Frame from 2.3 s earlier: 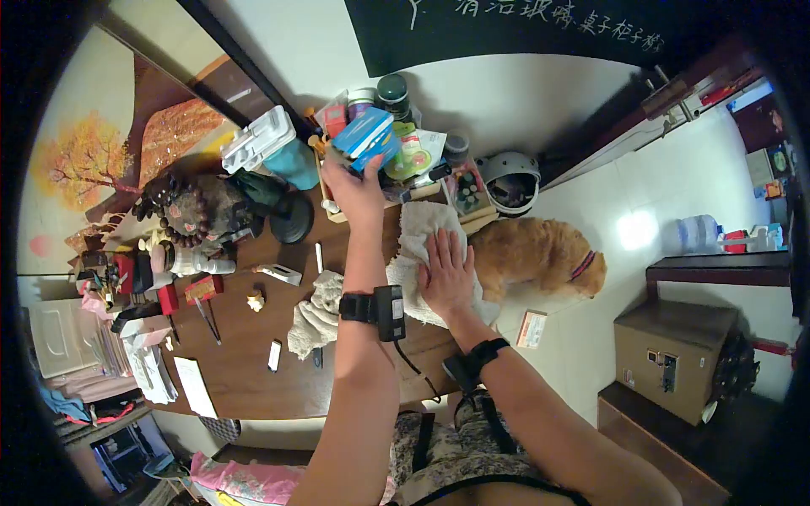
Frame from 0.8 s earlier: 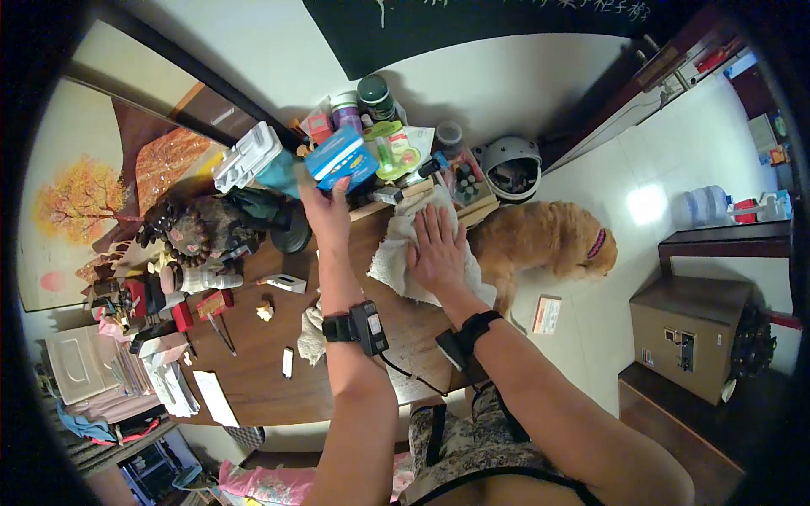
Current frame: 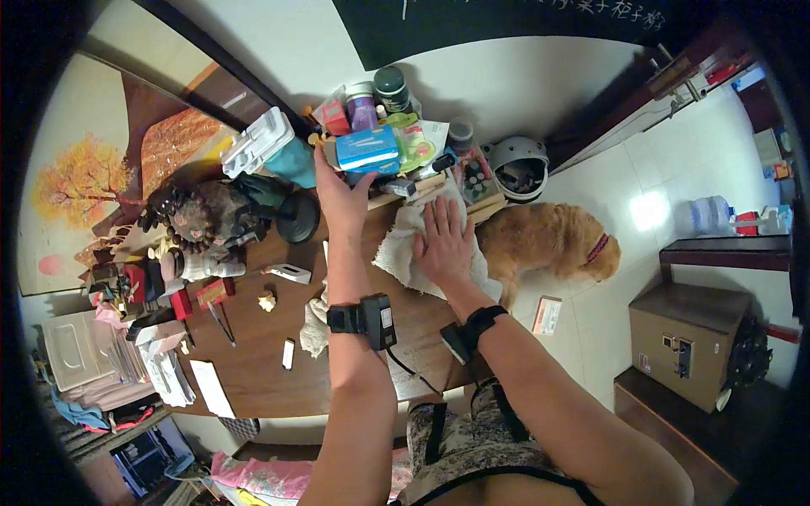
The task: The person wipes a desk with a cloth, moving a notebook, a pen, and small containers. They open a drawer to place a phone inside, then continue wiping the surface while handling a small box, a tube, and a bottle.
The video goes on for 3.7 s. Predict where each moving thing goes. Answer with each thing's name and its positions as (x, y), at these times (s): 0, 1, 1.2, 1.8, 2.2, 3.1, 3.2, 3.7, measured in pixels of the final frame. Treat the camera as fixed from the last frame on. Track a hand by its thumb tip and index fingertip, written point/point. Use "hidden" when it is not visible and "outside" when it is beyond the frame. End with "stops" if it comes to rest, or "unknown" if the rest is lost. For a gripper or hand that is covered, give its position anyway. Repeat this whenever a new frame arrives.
white cloth: (428, 243) (427, 243) (425, 240) (431, 283) (428, 292) (435, 290) stops
crumpled beige rag: (315, 324) (315, 324) (315, 324) (312, 336) (319, 340) stops
small white stick: (325, 252) (325, 252) (325, 252) (325, 252) (325, 252) (385, 207) (397, 192) hidden
left hand: (372, 173)/(321, 145) (383, 185)/(327, 148) (355, 201)/(310, 183) (361, 302)/(341, 286) (351, 327)/(352, 320) (370, 228)/(368, 208) (385, 212)/(382, 184) (346, 166)/(358, 147)
right hand: (421, 236)/(432, 204) (420, 234)/(431, 202) (419, 229)/(430, 200) (426, 294)/(428, 264) (416, 302)/(409, 274) (414, 306)/(412, 273) stops

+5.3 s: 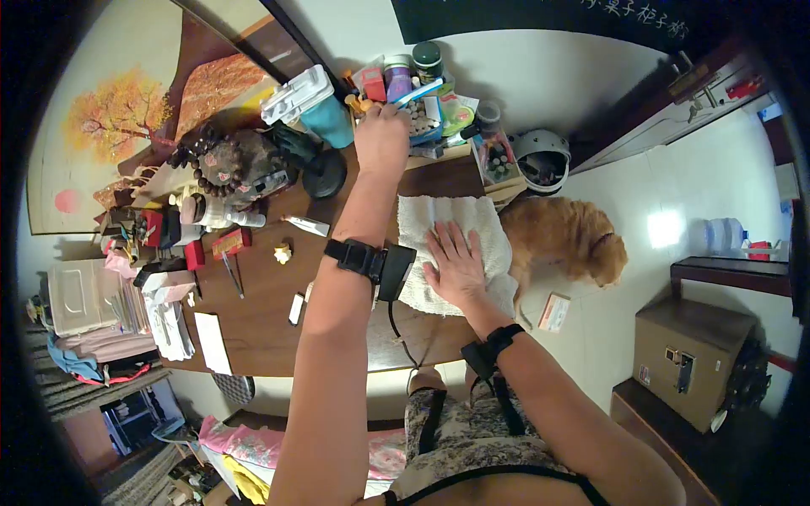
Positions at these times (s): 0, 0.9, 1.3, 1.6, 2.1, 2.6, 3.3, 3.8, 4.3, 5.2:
white cloth: (453, 250) (456, 274) (336, 412) (400, 430) (391, 460) (410, 418) (461, 307) (448, 216) (427, 268) (356, 253)
crumpled beige rag: (335, 292) (335, 292) (335, 292) (335, 292) (335, 292) (335, 292) (335, 292) (343, 282) (347, 283) (415, 217)
left hand: (400, 124)/(399, 123) (376, 265)/(376, 253) (425, 331)/(428, 316) (436, 342)/(440, 325) (436, 358)/(438, 342) (409, 358)/(407, 339) (412, 338)/(400, 322) (399, 303)/(387, 277) (358, 303)/(348, 279) (351, 322)/(335, 306)
right hand: (428, 265)/(432, 233) (437, 251)/(451, 243) (360, 405)/(312, 406) (356, 444)/(318, 443) (410, 469)/(402, 473) (415, 394)/(386, 377) (476, 336)/(467, 317) (434, 230)/(434, 203) (421, 294)/(410, 271) (359, 269)/(340, 248)

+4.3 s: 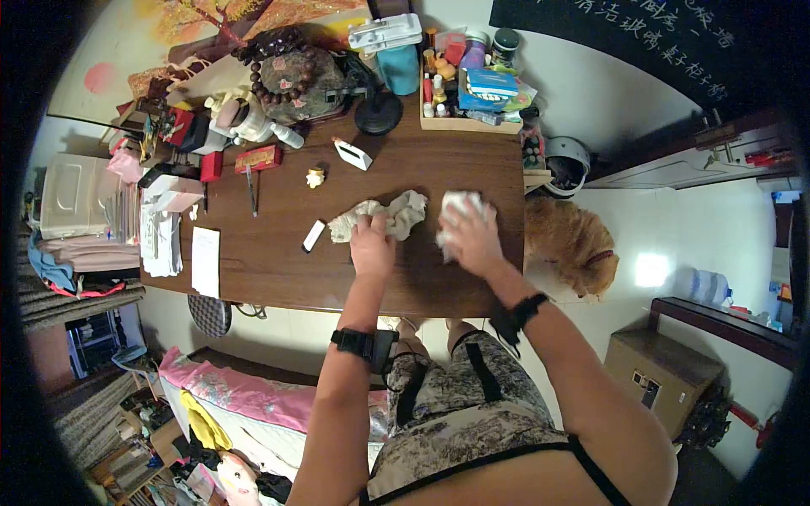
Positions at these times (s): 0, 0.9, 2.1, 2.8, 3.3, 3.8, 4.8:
white cloth: (461, 220) (396, 191) (426, 273) (372, 259) (382, 289) (314, 289) (222, 320)
crumpled beige rag: (378, 218) (460, 172) (460, 172) (460, 172) (460, 172) (460, 172) hidden
left hand: (388, 238)/(384, 212) (371, 258)/(360, 238) (403, 218)/(397, 203) (375, 298)/(370, 287) (329, 321)/(329, 314) (313, 334)/(314, 325) (232, 332)/(236, 332)
right hand: (449, 243)/(445, 219) (393, 207)/(381, 183) (406, 298)/(394, 278) (373, 284)/(354, 263) (386, 321)/(365, 290) (319, 319)/(301, 286) (231, 328)/(223, 328)

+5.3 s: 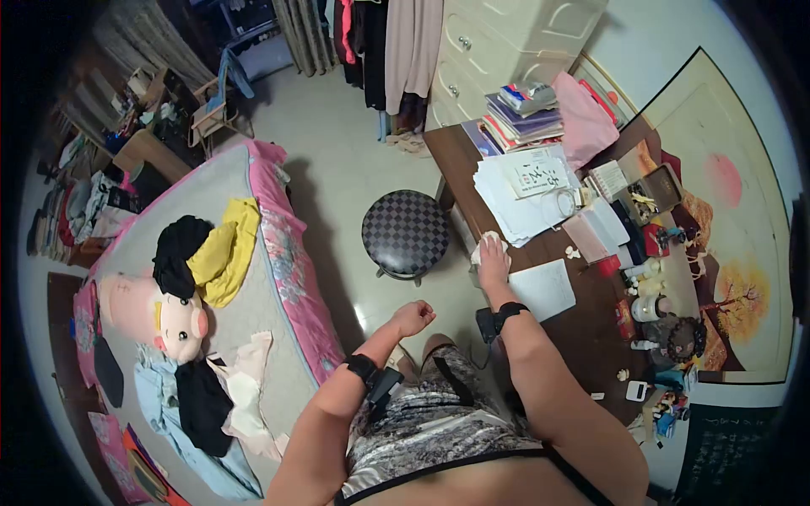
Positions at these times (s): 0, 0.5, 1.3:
white cloth: (489, 250) (439, 183) (440, 132)
left hand: (437, 317)/(431, 313) (417, 260)/(415, 259) (404, 185)/(404, 187)
right hand: (481, 263)/(482, 239) (437, 195)/(436, 173) (423, 143)/(439, 120)

